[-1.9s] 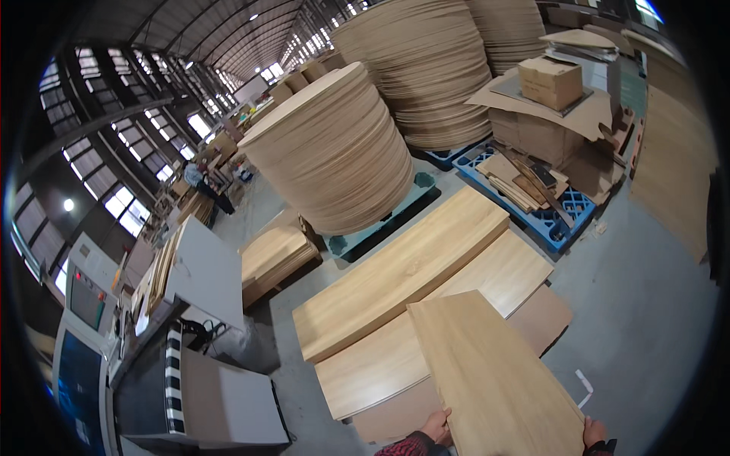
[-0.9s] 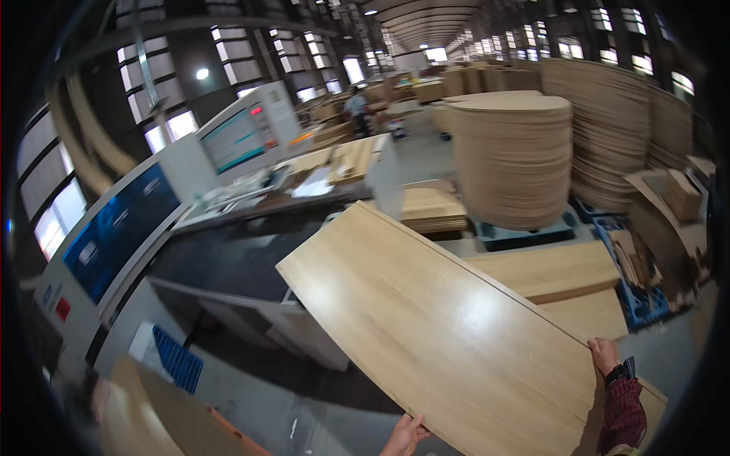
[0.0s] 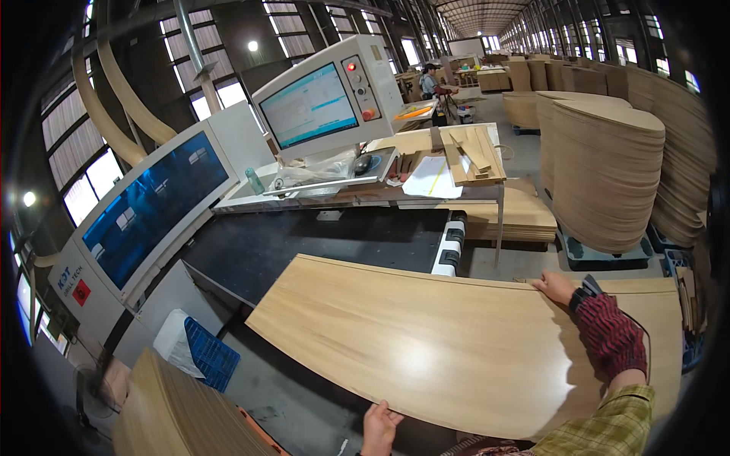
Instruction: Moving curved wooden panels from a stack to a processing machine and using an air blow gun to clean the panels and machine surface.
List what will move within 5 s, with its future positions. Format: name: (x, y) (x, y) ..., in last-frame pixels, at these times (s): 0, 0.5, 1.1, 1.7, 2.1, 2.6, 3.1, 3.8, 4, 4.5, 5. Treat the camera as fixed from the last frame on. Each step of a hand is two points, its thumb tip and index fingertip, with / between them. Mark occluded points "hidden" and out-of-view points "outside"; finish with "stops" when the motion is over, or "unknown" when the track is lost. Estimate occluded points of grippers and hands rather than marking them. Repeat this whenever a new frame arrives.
long light wood panel: (439, 342) (392, 287) (297, 291) (273, 272) (246, 265) (226, 256) (225, 243) (230, 232) stops
left hand: (383, 401)/(389, 396) (334, 364)/(333, 360) (253, 368)/(262, 366) (250, 310)/(253, 312) (231, 296)/(229, 295) (214, 285)/(210, 281) (212, 272)/(211, 266) (218, 256)/(219, 249) (217, 255)/(218, 248) stops
right hand: (535, 282)/(545, 280) (440, 317)/(436, 298) (390, 333)/(387, 319) (330, 326)/(325, 313) (272, 308)/(270, 297) (240, 291)/(240, 282) (235, 276)/(236, 267) (241, 261)/(243, 251) (238, 258)/(239, 249) (233, 252)/(234, 244) (226, 249)/(227, 241)

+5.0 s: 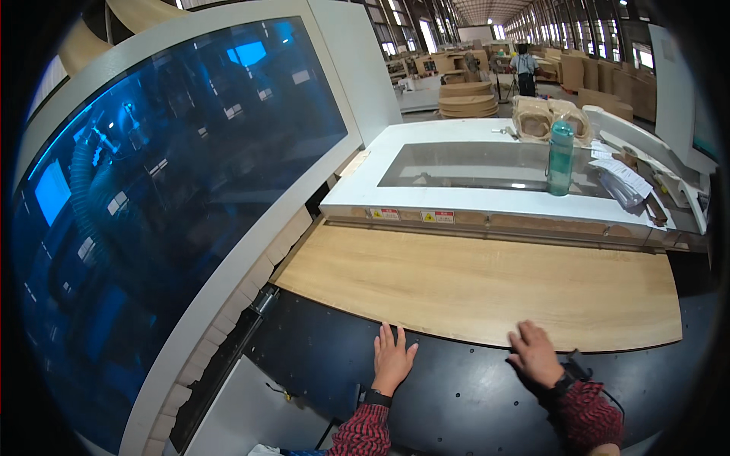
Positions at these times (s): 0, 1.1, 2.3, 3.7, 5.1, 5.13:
left hand: (416, 346)/(399, 328) (393, 411)/(388, 397) (392, 412)/(387, 397) (431, 432)/(433, 422) unknown
right hand: (512, 358)/(516, 334) (489, 346)/(494, 326) (488, 346)/(493, 327) (479, 373)/(483, 360) unknown

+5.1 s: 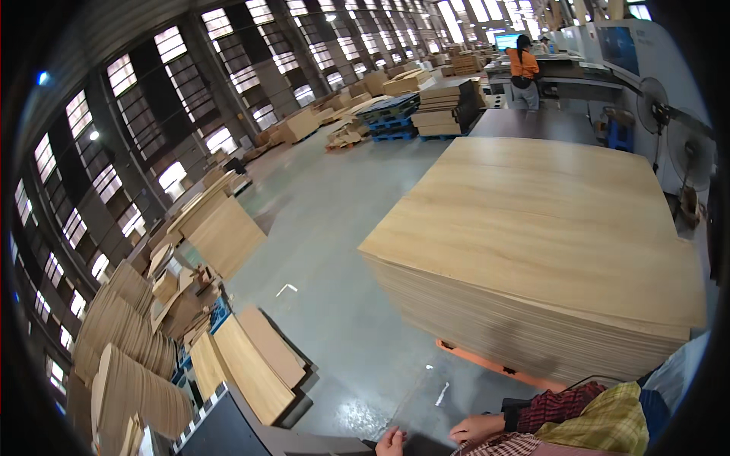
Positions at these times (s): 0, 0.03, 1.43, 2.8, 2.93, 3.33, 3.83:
light wood panel with drilled holes: (530, 262) (530, 262) (530, 262) (530, 262) (537, 293) (536, 307) (517, 280)
left hand: (401, 430)/(401, 426) (396, 427)/(396, 423) (280, 286)/(285, 288) (391, 182)/(396, 186) (404, 183)/(409, 188) (431, 205)/(441, 210) (453, 193)/(454, 195)
right hand: (456, 438)/(454, 439) (451, 437)/(449, 437) (293, 282)/(296, 287) (399, 222)/(405, 224) (408, 257)/(413, 261) (410, 283)/(407, 289) (401, 232)/(401, 237)

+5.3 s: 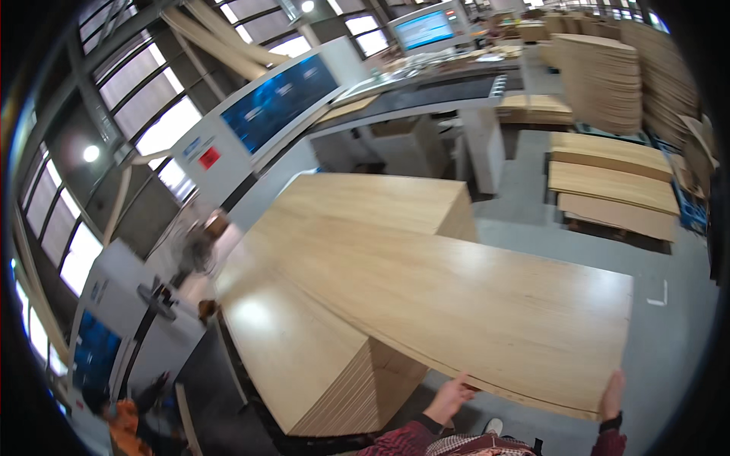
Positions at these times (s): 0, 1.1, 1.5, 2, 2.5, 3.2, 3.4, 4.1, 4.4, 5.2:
light wood panel with drilled holes: (439, 296) (389, 316) (354, 298) (334, 285) (322, 280) (326, 267) (326, 266) (316, 272) (317, 281) (317, 281)
left hand: (464, 374)/(473, 378) (391, 399)/(401, 398) (367, 371)/(361, 361) (339, 337)/(331, 327) (341, 348)/(338, 338) (334, 334)/(331, 328) (334, 334)/(331, 329) (330, 334)/(326, 329) (364, 341)/(349, 333) (494, 262)/(495, 265)
right hand: (614, 377)/(613, 375) (586, 403)/(577, 402) (529, 388)/(520, 387) (460, 361)/(456, 372) (408, 341)/(412, 353) (380, 328)/(386, 341) (378, 329)/(384, 341) (372, 331)/(379, 343) (443, 348)/(445, 358) (549, 315)/(551, 314)

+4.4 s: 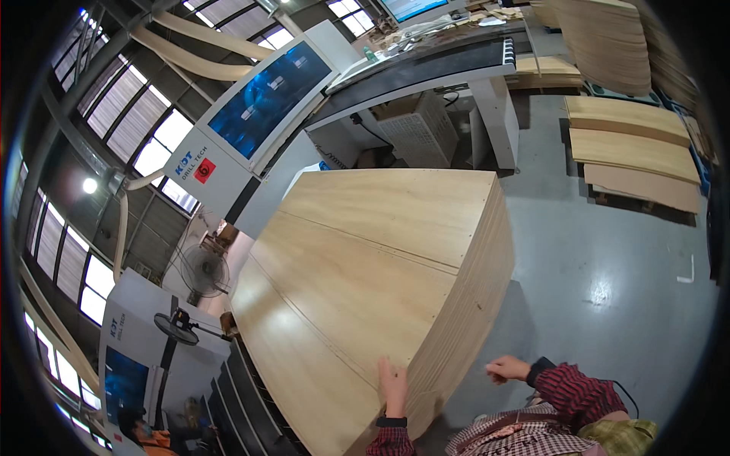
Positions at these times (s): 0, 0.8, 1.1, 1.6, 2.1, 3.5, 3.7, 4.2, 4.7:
long light wood panel: (633, 154) (633, 154) (633, 154) (633, 154) (633, 154) (633, 154) (633, 154) (611, 157) (604, 147)
left hand: (400, 367)/(382, 358) (540, 261)/(540, 263) (548, 214)/(549, 218) (547, 182)/(549, 187) (500, 197)/(501, 201) (561, 114)/(561, 119) (566, 124)/(566, 128) (573, 165)/(571, 168) (567, 153)/(566, 158)
right hand: (487, 366)/(489, 376) (593, 310)/(594, 309) (613, 349)/(609, 355) (617, 263)/(618, 262) (569, 181)/(569, 187) (603, 145)/(600, 147) (597, 152)/(594, 153) (593, 166)/(590, 166) (593, 170)/(590, 171)

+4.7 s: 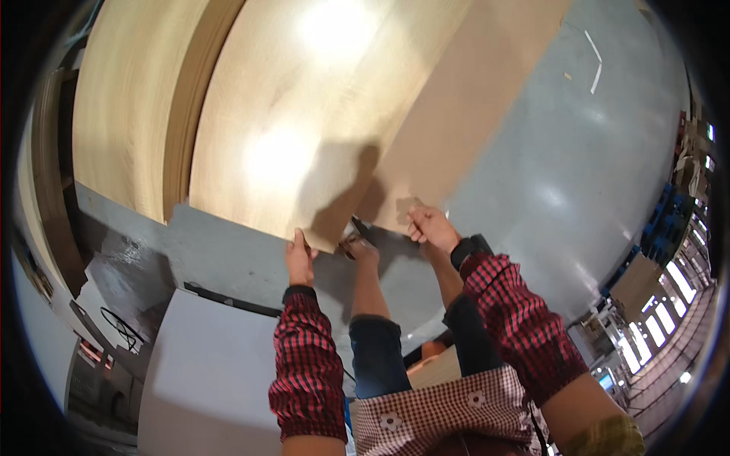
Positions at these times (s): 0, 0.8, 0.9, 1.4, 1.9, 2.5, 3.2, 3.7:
long light wood panel: (319, 97) (482, 33) (511, 47) (668, 152) hidden hidden hidden hidden
left hand: (295, 231)/(306, 230) (268, 275)/(278, 267) (297, 273)/(309, 271) (452, 327)/(454, 330) (679, 268)/(658, 239) (673, 121)/(664, 131) (673, 150)/(664, 143) (645, 98)/(632, 90)
right hand: (411, 212)/(410, 225) (512, 248)/(500, 233) (538, 251)/(527, 236) (642, 310)/(637, 296) (604, 374)/(608, 372) (628, 351)/(629, 349) (708, 246)/(710, 235) unknown

